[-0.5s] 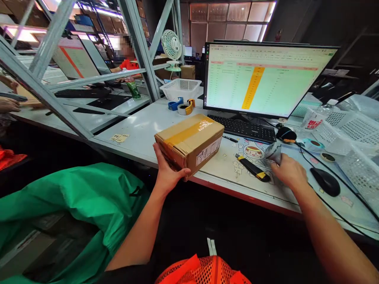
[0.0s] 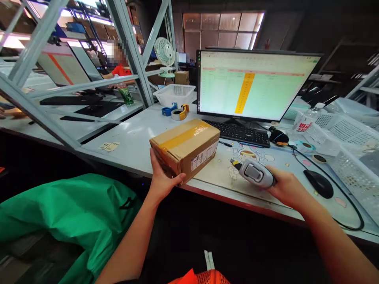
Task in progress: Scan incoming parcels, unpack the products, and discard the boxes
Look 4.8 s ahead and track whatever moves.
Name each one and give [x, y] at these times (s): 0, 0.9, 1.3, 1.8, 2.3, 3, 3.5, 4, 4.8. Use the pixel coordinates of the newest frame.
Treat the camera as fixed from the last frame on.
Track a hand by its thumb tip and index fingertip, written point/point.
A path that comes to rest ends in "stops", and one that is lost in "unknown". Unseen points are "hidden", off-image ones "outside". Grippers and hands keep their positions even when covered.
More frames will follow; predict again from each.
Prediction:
brown cardboard parcel box: [185, 149] [182, 150] [183, 150] [184, 149] [181, 147] [183, 147] [202, 148] [201, 144] [199, 149]
grey barcode scanner: [258, 174] hidden hidden [280, 167] stops
black and yellow utility knife: [236, 165] [236, 165] [236, 165] [240, 165] [232, 150] [233, 167] [246, 167] [235, 163] hidden
left hand: [185, 174]/[150, 148] [171, 167]/[151, 140] [171, 167]/[152, 140] [142, 133]/[154, 126] [173, 126]/[171, 121] [166, 122]/[163, 122] [218, 188]/[217, 164] [200, 144]/[192, 131] [200, 142]/[192, 134]
right hand: [258, 182]/[256, 175] [250, 145]/[249, 144] [245, 139]/[245, 140] [239, 173]/[237, 165] [218, 133]/[222, 141] [222, 148]/[222, 156] [236, 149]/[234, 155] [226, 140]/[225, 151] [184, 124]/[184, 122]

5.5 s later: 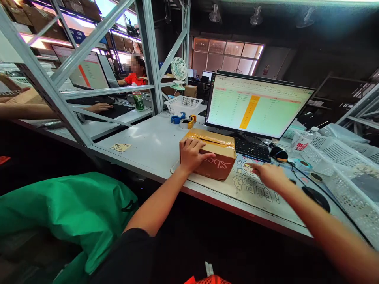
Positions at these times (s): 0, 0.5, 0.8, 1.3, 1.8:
left hand: [215, 152]/[206, 146] [210, 141]/[209, 135] [211, 143]/[208, 143] [209, 124]/[206, 128] [208, 130]/[204, 133]
right hand: [254, 170]/[252, 169] [213, 151]/[214, 143] [207, 161]/[210, 153] [212, 174]/[214, 164] [227, 180]/[229, 164]

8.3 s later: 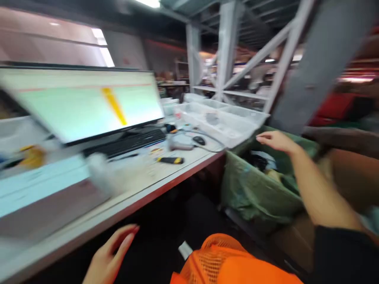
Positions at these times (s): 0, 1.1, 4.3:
bubble-wrapped white item: [118, 174] [125, 171] [135, 167]
left hand: [131, 236]/[134, 232] [52, 213]/[62, 210] [2, 212]/outside
right hand: [258, 140]/[258, 141] [133, 163]/[127, 161] [182, 150]/[182, 145]

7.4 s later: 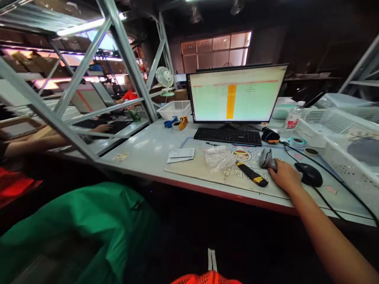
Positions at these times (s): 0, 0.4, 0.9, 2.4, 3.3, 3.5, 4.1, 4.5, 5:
grey barcode scanner: [268, 161] [269, 161] [276, 167] stops
black computer mouse: [309, 174] [309, 174] [301, 169] [313, 173] [312, 173] [313, 173] [311, 173] stops
right hand: [269, 167]/[273, 161] [268, 168]/[274, 160] [294, 165]/[297, 158] [308, 172]/[310, 167] [308, 171]/[309, 168] [308, 171]/[310, 168] [307, 172]/[309, 166] stops

